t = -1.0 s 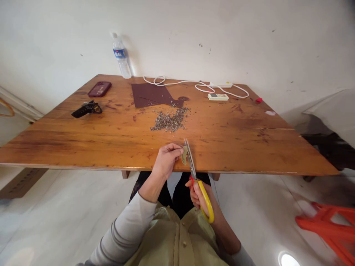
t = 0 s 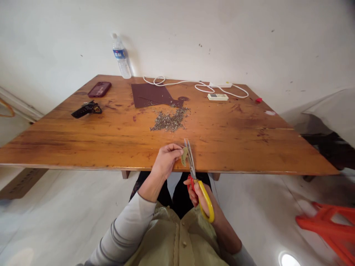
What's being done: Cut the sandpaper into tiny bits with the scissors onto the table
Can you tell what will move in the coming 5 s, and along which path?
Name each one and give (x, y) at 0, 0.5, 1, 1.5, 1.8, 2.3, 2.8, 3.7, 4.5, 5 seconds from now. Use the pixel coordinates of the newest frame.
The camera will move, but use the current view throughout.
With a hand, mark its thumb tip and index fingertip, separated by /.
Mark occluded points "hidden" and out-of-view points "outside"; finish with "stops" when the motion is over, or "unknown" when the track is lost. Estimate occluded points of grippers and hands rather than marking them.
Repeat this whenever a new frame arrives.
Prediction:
scissors with yellow and red handles: (195, 177) (195, 178) (196, 177) (196, 178) (195, 177) (196, 177) (196, 178) (203, 177) (205, 167) (198, 169)
small greenish sandpaper piece: (185, 155) (185, 155) (185, 155) (185, 155) (184, 156) (184, 156) (184, 156) (182, 149) (182, 143) (182, 139)
left hand: (186, 152)/(182, 153) (186, 153)/(182, 153) (186, 153)/(182, 153) (187, 153)/(182, 154) (187, 152)/(182, 153) (186, 153)/(182, 154) (187, 153)/(182, 154) (180, 151)/(180, 154) (181, 155)/(186, 160) (183, 134)/(178, 139)
right hand: (194, 181)/(185, 187) (194, 180)/(187, 190) (194, 180)/(188, 189) (195, 180)/(187, 186) (194, 180)/(186, 189) (194, 181)/(188, 189) (195, 182)/(186, 187) (205, 176)/(192, 190) (208, 165)/(195, 181) (202, 168)/(187, 183)

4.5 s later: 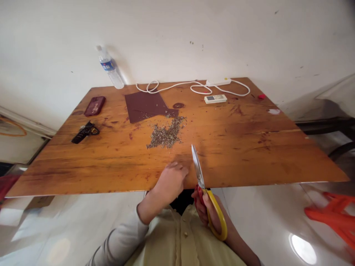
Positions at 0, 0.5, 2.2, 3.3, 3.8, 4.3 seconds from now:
left hand: (179, 172)/(184, 179) (177, 159)/(173, 163) (176, 159)/(173, 161) (177, 158)/(173, 161) stops
right hand: (203, 190)/(194, 200) (198, 194)/(187, 202) (190, 191)/(188, 183) (194, 191)/(188, 199) (195, 190)/(189, 200) unknown

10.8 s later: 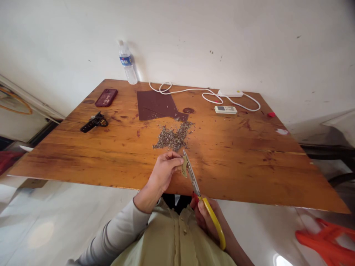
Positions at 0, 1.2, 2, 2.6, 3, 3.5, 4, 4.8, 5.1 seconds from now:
small greenish sandpaper piece: (184, 167) (183, 168) (183, 168) (183, 168) (184, 166) (183, 167) (185, 164) (190, 162) (190, 164)

